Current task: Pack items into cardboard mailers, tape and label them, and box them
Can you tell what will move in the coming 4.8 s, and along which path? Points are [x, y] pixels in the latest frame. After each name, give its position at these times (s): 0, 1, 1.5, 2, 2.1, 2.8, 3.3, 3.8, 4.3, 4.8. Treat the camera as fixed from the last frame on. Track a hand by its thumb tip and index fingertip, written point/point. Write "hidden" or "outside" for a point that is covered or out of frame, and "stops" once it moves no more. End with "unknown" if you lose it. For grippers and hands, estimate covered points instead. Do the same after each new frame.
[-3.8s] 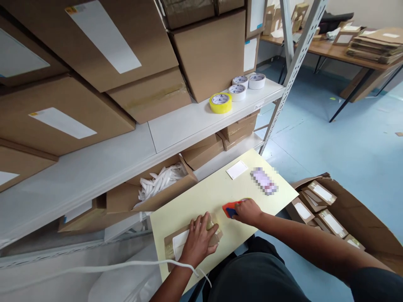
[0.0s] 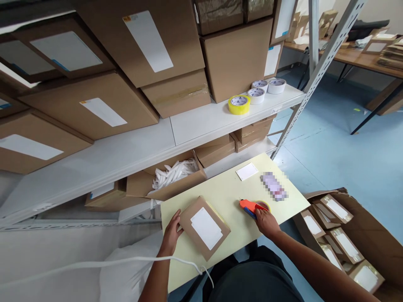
blue and orange tape dispenser: [254, 208] [240, 230] [244, 221] [236, 220] [236, 221] [234, 225] [237, 231] [249, 246] [248, 237] [247, 228]
small cardboard mailer box: [204, 227] [210, 215] [212, 220] [208, 223] [208, 224] [207, 226] [208, 226] [205, 227] [204, 226] [204, 220]
left hand: [181, 215]/[181, 209] [230, 210]/[230, 215] [222, 192]/[219, 195] [214, 195]/[211, 197] [214, 196]/[212, 198] [214, 203]/[216, 200] [208, 225]/[215, 210] [208, 221]/[211, 207] [226, 234]/[228, 216] [215, 198]/[213, 202]
right hand: [257, 218]/[254, 212] [249, 245]/[246, 236] [247, 214]/[253, 228] [236, 209]/[241, 218] [235, 210]/[240, 219] [235, 213]/[235, 220] [239, 218]/[235, 226] [251, 232]/[249, 242] unknown

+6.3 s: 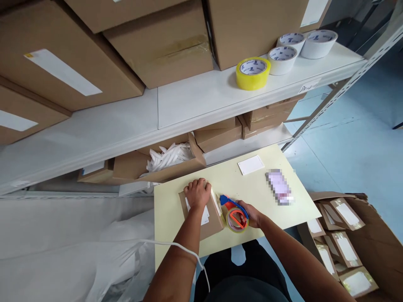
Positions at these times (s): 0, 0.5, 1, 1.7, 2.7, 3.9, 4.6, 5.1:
blue and orange tape dispenser: [235, 213] [238, 219] [235, 219] [244, 224] [239, 219] [240, 213] [238, 205] [244, 203]
small cardboard mailer box: [202, 212] [200, 213] [198, 213] [189, 214] [188, 207] [199, 205] stops
left hand: [205, 184]/[204, 182] [204, 182]/[203, 182] [201, 183]/[200, 183] [212, 205]/[212, 192] [217, 200]/[221, 191] [210, 177]/[213, 177] stops
right hand: [236, 200]/[232, 208] [238, 206]/[235, 214] [236, 205]/[232, 213] [243, 209]/[241, 217] [240, 207]/[236, 212] [236, 202]/[237, 209] [224, 191]/[229, 195] [239, 193]/[246, 198]

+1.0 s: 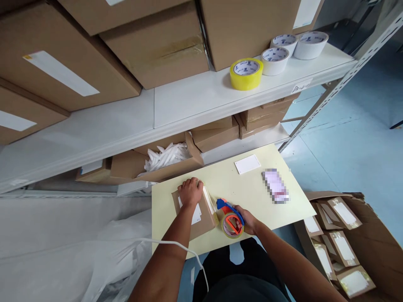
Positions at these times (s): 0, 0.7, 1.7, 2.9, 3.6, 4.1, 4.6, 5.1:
blue and orange tape dispenser: [231, 217] [240, 222] [235, 217] [236, 211] [235, 204] [240, 201] [196, 80] [193, 85]
small cardboard mailer box: [195, 211] [186, 213] [185, 206] [197, 205] [197, 207] [197, 206] [207, 208] [207, 208]
left hand: [198, 182]/[197, 182] [208, 203]/[209, 191] [213, 198]/[217, 189] [207, 175]/[209, 175] [208, 176]/[211, 177] [208, 176]/[210, 177] [206, 182]/[208, 182] [191, 184]/[189, 179]
right hand: [232, 204]/[228, 211] [239, 208]/[237, 215] [236, 205]/[232, 211] [232, 200]/[233, 207] [221, 190]/[226, 193] [235, 191]/[242, 197] [205, 101]/[206, 96] [206, 140]/[207, 128]

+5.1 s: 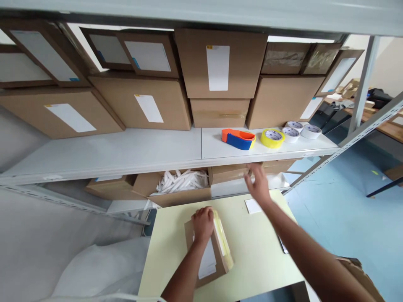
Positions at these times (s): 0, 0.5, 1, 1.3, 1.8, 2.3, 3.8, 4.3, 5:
small cardboard mailer box: [208, 248] [208, 234] [201, 240] stops
white adhesive label: [253, 206] [253, 206] [253, 206] [253, 206] [254, 206] [243, 207] [236, 207] [236, 208] [234, 199]
stack of white labels: [253, 206] [253, 206] [253, 206] [253, 206] [257, 206] hidden [259, 204] [261, 204] [263, 204]
left hand: [209, 214]/[206, 209] [186, 235]/[183, 234] [222, 250]/[225, 229] [251, 212]/[255, 206] [252, 208]/[252, 208] [246, 202]/[245, 203] [230, 201]/[228, 203] [233, 199]/[231, 203] [231, 194]/[229, 198]
right hand: [244, 177]/[245, 168] [230, 236]/[233, 221] [248, 219]/[249, 209] [258, 221]/[252, 208] [262, 218]/[262, 208] [249, 215]/[250, 202] [249, 211]/[248, 199] [248, 198]/[249, 192] [250, 201]/[251, 193]

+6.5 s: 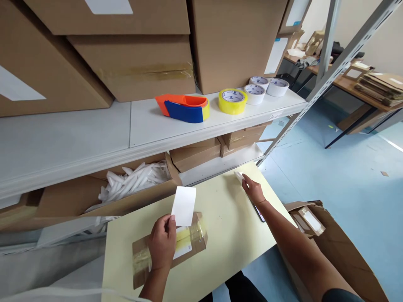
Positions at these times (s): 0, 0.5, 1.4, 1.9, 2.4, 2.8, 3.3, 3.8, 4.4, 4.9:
white adhesive label: [184, 206] [184, 206] [179, 228] outside outside outside outside outside [164, 288] outside
stack of white labels: [240, 178] [241, 177] [236, 185] stops
label backing paper: hidden hidden hidden hidden hidden outside [122, 214] hidden hidden hidden
left hand: [172, 217]/[172, 217] [172, 217]/[172, 217] [156, 247]/[161, 243] outside outside outside outside outside outside outside/[138, 290]
right hand: [244, 181]/[241, 176] [245, 180]/[244, 175] [205, 228]/[198, 225] outside/[167, 300] outside outside [119, 210]/[137, 207] [61, 248]/[83, 235] outside outside

